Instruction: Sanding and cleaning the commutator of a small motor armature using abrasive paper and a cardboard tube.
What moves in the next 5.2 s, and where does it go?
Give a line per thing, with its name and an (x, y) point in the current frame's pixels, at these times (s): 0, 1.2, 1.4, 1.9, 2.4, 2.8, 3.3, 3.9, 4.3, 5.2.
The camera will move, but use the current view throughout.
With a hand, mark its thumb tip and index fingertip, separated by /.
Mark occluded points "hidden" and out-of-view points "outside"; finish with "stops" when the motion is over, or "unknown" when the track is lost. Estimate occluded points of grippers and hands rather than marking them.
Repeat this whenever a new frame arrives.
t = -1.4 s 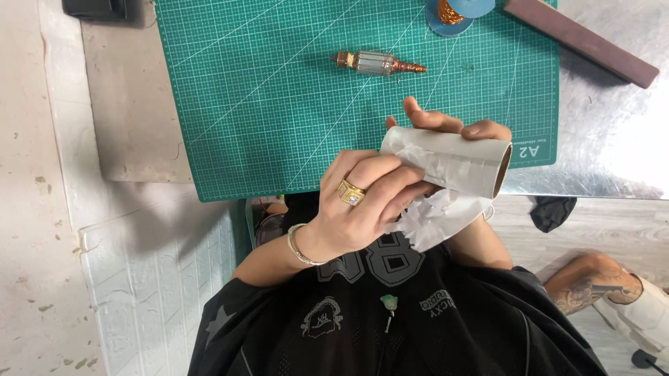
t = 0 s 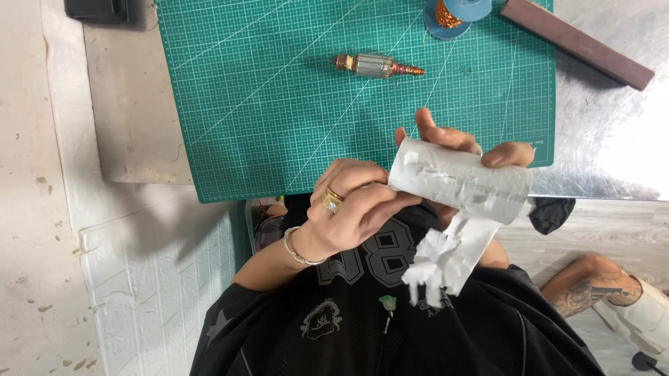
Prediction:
cardboard tube with white tissue paper: (460, 182) (459, 177) (460, 177) (458, 176) (457, 175) (456, 185) (470, 187) (479, 184) (476, 184) (458, 186)
left hand: (418, 203)/(389, 192) (409, 182)/(405, 169) (410, 178)/(408, 166) (423, 184)/(420, 171) (424, 194)/(416, 178) (423, 192)/(405, 172) (417, 203)/(394, 179) (418, 192)/(413, 189) (416, 205)/(420, 201) (425, 211)/(424, 197)
right hand: (449, 206)/(485, 171) (449, 194)/(484, 175) (432, 208)/(485, 181) (431, 206)/(491, 177) (427, 202)/(485, 177) (424, 211)/(487, 182) (441, 217)/(499, 181) (454, 216)/(509, 174) (497, 165)/(469, 143) (436, 216)/(485, 180)

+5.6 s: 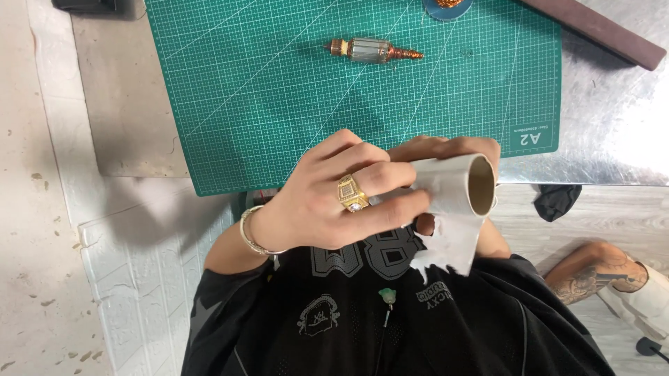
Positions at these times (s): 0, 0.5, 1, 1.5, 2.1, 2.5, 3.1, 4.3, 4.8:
cardboard tube with white tissue paper: (450, 188) (450, 178) (459, 156) (443, 147) (437, 140) (427, 146) (424, 145) (434, 140) (434, 131)
left hand: (407, 174)/(421, 197) (422, 187)/(415, 184) (423, 205)/(387, 195) (415, 175)/(392, 166) (412, 174)/(405, 158) (416, 160)/(402, 158) (401, 153)/(385, 147) (408, 177)/(399, 179) (427, 170)/(391, 148)
right hand: (420, 210)/(439, 155) (449, 184)/(444, 133) (462, 179)/(437, 126) (444, 177)/(434, 113) (449, 160)/(427, 116) (434, 162)/(415, 128) (436, 169)/(415, 120) (437, 167)/(424, 108) (456, 158)/(418, 103)

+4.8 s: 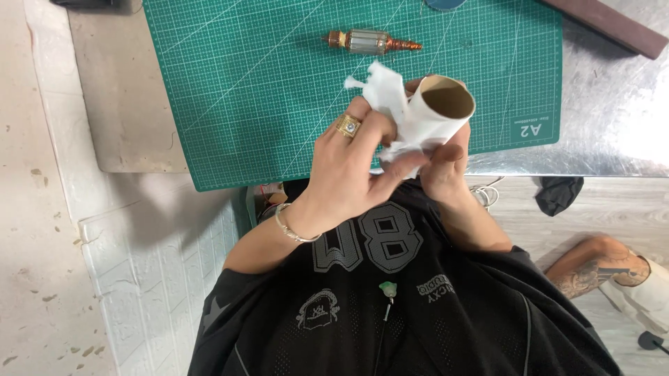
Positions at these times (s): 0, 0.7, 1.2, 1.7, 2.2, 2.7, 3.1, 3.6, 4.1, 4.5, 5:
cardboard tube with white tissue paper: (431, 121) (438, 120) (443, 151) (453, 155) (464, 149) (456, 145) (458, 149) (446, 145) (460, 141) (467, 140) (469, 143)
left hand: (424, 160)/(388, 139) (393, 170)/(354, 156) (431, 201)/(409, 140) (380, 253)/(408, 197) (424, 161)/(444, 162) (419, 154)/(410, 159) (425, 170)/(412, 164) (411, 161)/(401, 156) (427, 153)/(414, 152) (436, 169)/(430, 156) (431, 177)/(427, 167)
right hand: (453, 148)/(415, 94) (434, 153)/(433, 83) (427, 191)/(438, 113) (479, 151)/(462, 123) (483, 134)/(432, 108) (478, 174)/(418, 103) (484, 159)/(422, 102) (465, 163)/(416, 93) (482, 161)/(425, 89) (487, 176)/(424, 97) (500, 177)/(426, 98)

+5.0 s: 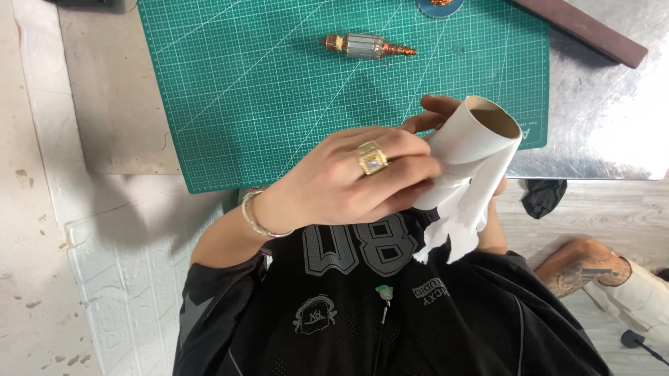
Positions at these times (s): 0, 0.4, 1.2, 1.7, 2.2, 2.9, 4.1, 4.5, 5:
cardboard tube with white tissue paper: (468, 146) (469, 141) (464, 149) (461, 139) (440, 99) (440, 95) (459, 142) (460, 162) (430, 126)
left hand: (433, 179)/(430, 169) (413, 166)/(424, 158) (418, 154)/(418, 160) (425, 171)/(422, 173) (423, 133)/(403, 101) (388, 101)/(358, 130) (447, 292)/(447, 217) (415, 176)/(405, 133) (386, 161)/(368, 125)
right hand: (499, 179)/(425, 103) (498, 162)/(432, 87) (497, 164)/(423, 99) (484, 172)/(428, 91) (427, 133)/(435, 63) (426, 126)/(425, 70) (500, 156)/(475, 133) (449, 156)/(475, 103) (447, 170)/(463, 111)

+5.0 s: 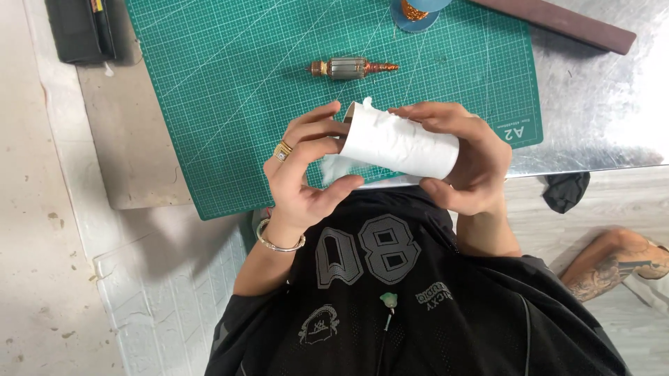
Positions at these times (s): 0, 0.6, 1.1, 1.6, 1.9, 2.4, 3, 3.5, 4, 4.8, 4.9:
cardboard tube with white tissue paper: (400, 143) (396, 143) (399, 159) (404, 159) (402, 172) (401, 180) (403, 184) (409, 184) (402, 197) (397, 196) (394, 196)
left hand: (362, 180)/(343, 148) (366, 169)/(344, 155) (392, 169)/(392, 169) (387, 170)/(386, 178) (379, 168)/(387, 180) (381, 179)/(381, 192) (375, 189)/(372, 198) (371, 200)/(353, 177) (365, 216)/(365, 176) (372, 214)/(372, 183) (370, 204)/(372, 186)
right hand: (424, 182)/(430, 126) (411, 177)/(430, 134) (411, 178)/(422, 150) (409, 184)/(424, 158) (409, 194)/(420, 161) (414, 210)/(421, 173) (418, 218)/(433, 180) (431, 218)/(464, 191) (425, 233)/(451, 219) (424, 225)/(437, 196) (424, 224)/(435, 197)

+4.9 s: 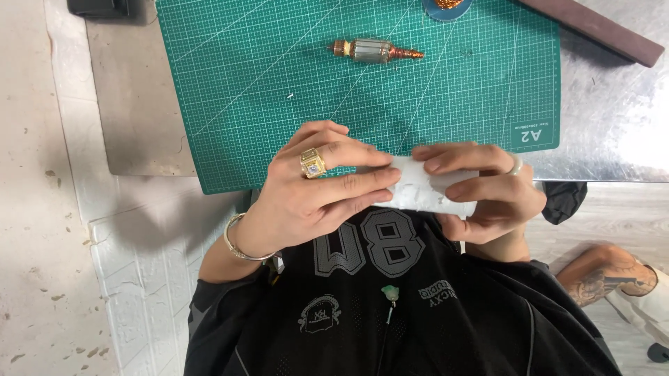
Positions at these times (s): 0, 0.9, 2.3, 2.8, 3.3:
cardboard tube with white tissue paper: (421, 186) (413, 193) (448, 76) (567, 2) outside
torn piece of white tissue: hidden hidden (408, 104) (361, 96) (363, 73)
left hand: (390, 193)/(397, 175) (394, 188)/(384, 178) (408, 60)/(401, 77) (347, 32)/(362, 62) (335, 5)/(343, 29)
right hand: (441, 219)/(457, 192) (433, 217)/(441, 195) (442, 88)/(427, 63) outside (483, 16)/outside

